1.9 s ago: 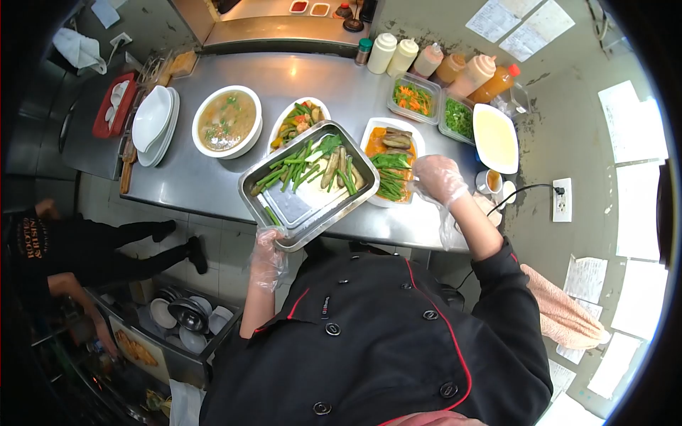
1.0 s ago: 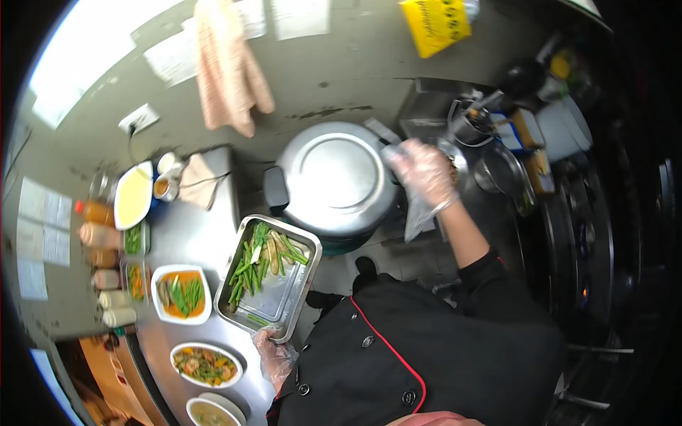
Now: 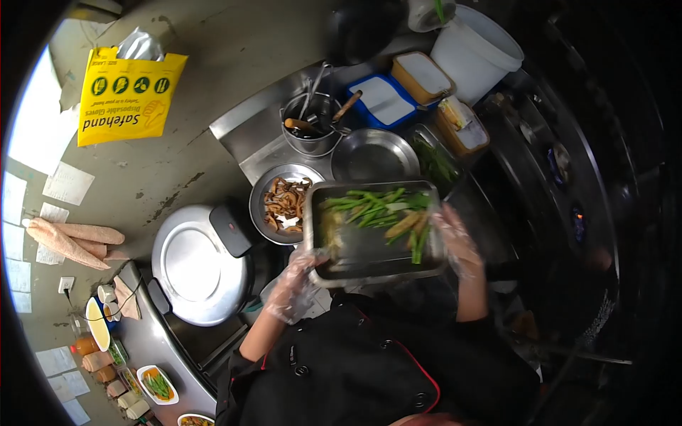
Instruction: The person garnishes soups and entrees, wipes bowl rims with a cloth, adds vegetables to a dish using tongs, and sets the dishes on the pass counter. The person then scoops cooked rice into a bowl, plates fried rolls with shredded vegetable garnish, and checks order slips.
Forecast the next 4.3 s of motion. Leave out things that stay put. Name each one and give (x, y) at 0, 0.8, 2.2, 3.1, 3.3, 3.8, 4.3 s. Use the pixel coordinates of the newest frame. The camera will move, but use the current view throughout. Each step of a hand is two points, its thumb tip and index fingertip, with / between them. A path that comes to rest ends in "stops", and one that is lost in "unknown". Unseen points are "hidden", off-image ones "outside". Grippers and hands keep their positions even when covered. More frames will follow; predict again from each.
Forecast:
metal tray of green vegetables: (374, 232) (448, 171) hidden hidden hidden hidden hidden
white dish of orange curry with greens: (158, 384) (158, 384) (158, 384) (161, 375) (162, 373) (161, 377) (166, 416)
left hand: (315, 255)/(322, 239) (259, 278)/(259, 271) (202, 422)/(198, 415) (148, 384)/(149, 382) (147, 381)/(150, 380) (153, 397)/(148, 387) outside
right hand: (436, 219)/(440, 206) (461, 197)/(464, 192) (163, 369)/(164, 360) (145, 354)/(149, 354) (145, 355)/(149, 354) (146, 354)/(149, 357) (142, 400)/(148, 404)

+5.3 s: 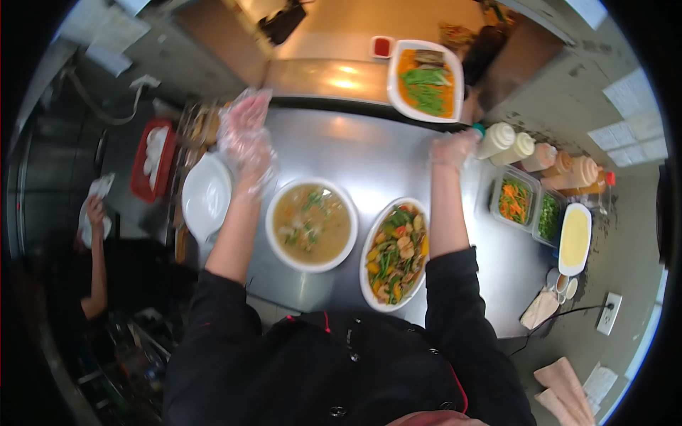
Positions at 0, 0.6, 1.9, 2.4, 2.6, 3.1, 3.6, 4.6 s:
round white bowl of soup: (311, 224) (309, 225) (294, 131) (294, 76) (295, 69) (298, 63) stops
left hand: (226, 119)/(250, 100) (261, 240)/(283, 233) (244, 143)/(264, 141) (248, 87)/(266, 86) (253, 80)/(270, 79) (253, 77)/(270, 73) (244, 111)/(258, 111) (249, 271)/(259, 263)
right hand: (474, 130)/(464, 124) (343, 191)/(340, 194) (330, 85)/(328, 97) (328, 38)/(323, 50) (325, 32)/(329, 42) (330, 26)/(336, 34) (393, 107)/(396, 93) (385, 310)/(401, 293)

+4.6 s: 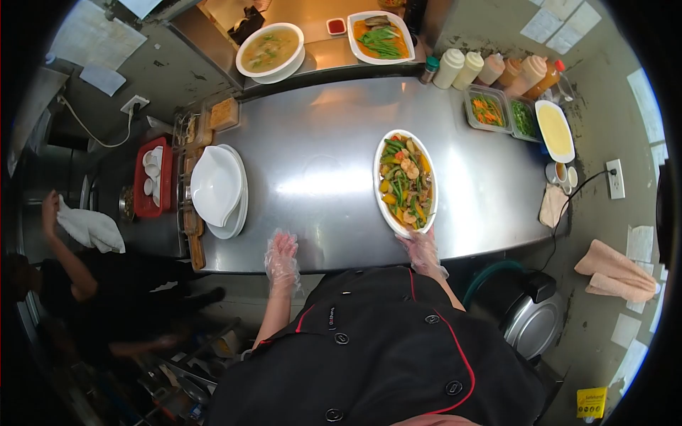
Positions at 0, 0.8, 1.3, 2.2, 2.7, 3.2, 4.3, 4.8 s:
oval plate of stir-fried vegetables: (405, 182) (347, 51) outside (303, 8) stops
white leaf-shaped bowl: (216, 185) (216, 185) (216, 185) (216, 185) (216, 185) (218, 185) (468, 229) (494, 195)
left hand: (273, 240)/(280, 232) (263, 241)/(271, 234) (258, 306)/(265, 306) (248, 313)/(254, 311) (217, 269)/(213, 265) (221, 222)/(215, 224) (450, 236)/(451, 234) (481, 218)/(477, 218)
right hand: (413, 232)/(422, 214) (373, 90)/(373, 72) (318, 8)/(320, 6) (305, 23)/(311, 24) (261, 72)/(261, 76) (205, 143)/(210, 141) (547, 255)/(546, 254) (535, 287)/(541, 290)

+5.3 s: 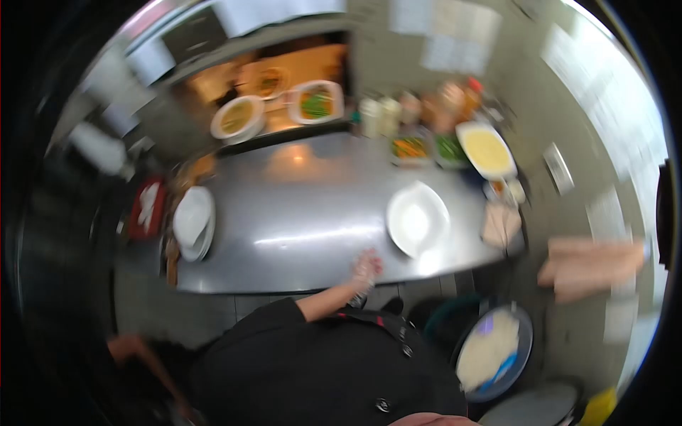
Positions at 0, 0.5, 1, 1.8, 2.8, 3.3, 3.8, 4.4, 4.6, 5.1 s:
white leaf-shaped bowl: (417, 219) (417, 219) (417, 219) (415, 221) (417, 221) (419, 223) (429, 252) (475, 317) (490, 335) (501, 337)
rice cooker lid: (530, 408) outside stops
purple plastic cup: hidden (498, 334) (502, 329) hidden (494, 340) (501, 331) (490, 333) (514, 359) (532, 348) (524, 347)
left hand: (363, 248)/(371, 250) (362, 247)/(363, 249) (385, 279)/(380, 273) (393, 234)/(395, 234) (410, 243)/(396, 230) (402, 236)/(404, 229) (408, 255)/(410, 258) (470, 310)/(457, 307) (485, 321)/(477, 322) (497, 321)/(492, 328)

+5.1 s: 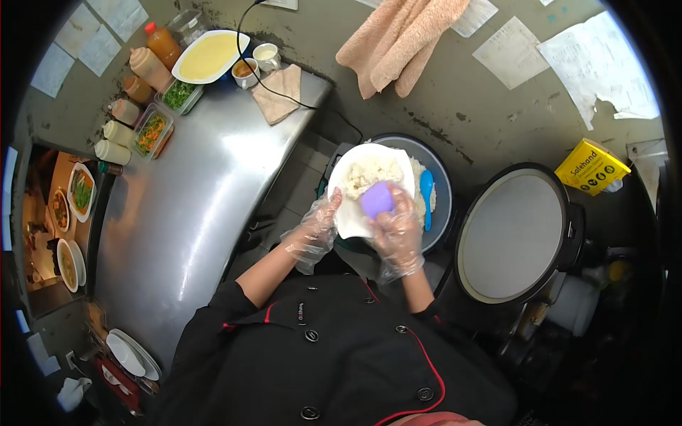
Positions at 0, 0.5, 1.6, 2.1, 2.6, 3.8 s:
white leaf-shaped bowl: (370, 190) (354, 184) (288, 195) (289, 192) (287, 187) (297, 193)
purple plastic cup: (377, 199) (354, 204) (392, 220) (368, 209) (406, 185) (383, 217)
left hand: (337, 187)/(349, 192) (319, 180)/(334, 182) (247, 205)/(262, 201) (245, 206)/(261, 201) (244, 201)/(258, 195) (254, 200)/(270, 194)
right hand: (375, 222)/(386, 226) (359, 223)/(369, 225) (382, 218)/(390, 222) (371, 207)/(373, 217) (396, 194)/(399, 194) (391, 224)/(392, 222)

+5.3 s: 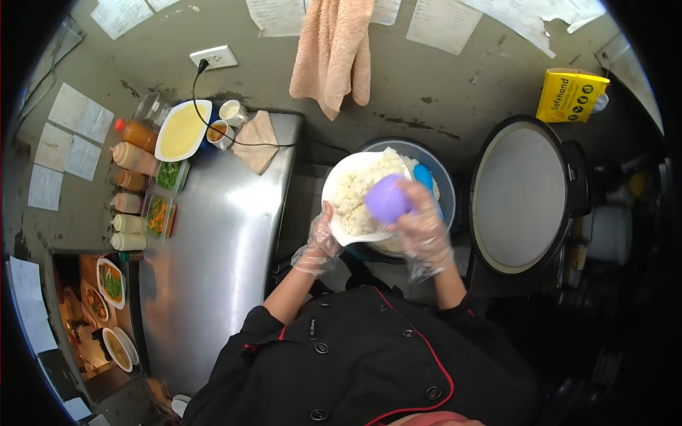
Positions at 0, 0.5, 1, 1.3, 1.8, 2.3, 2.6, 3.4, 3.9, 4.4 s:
white leaf-shaped bowl: (365, 197) (362, 202) (349, 201) (312, 213) (300, 217) (322, 212) (327, 213) (312, 215) (287, 223) (229, 255)
rice cooker lid: (520, 196) (520, 196) (520, 196) (520, 196) (520, 196) (520, 196) (520, 196) (520, 196) (518, 195) (400, 177)
purple plastic cup: (388, 199) (401, 164) (384, 187) (383, 183) (387, 230) (367, 197) (381, 185) (358, 213) (346, 228) hidden
left hand: (327, 199)/(349, 196) (319, 203)/(340, 201) (307, 208)/(327, 203) (269, 226)/(290, 218) (260, 234)/(280, 223) (286, 222)/(307, 214) (287, 225)/(309, 215) (274, 228)/(296, 217) (252, 244)/(271, 229) (214, 291)/(220, 268)
right hand: (383, 231)/(388, 230) (396, 198)/(413, 197) (390, 211)/(404, 207) (386, 199)/(390, 195) (396, 241)/(393, 234) (359, 226)/(371, 231) (368, 216)/(379, 217) (333, 222)/(322, 219) (564, 202)/(570, 175) (336, 221)/(325, 218)

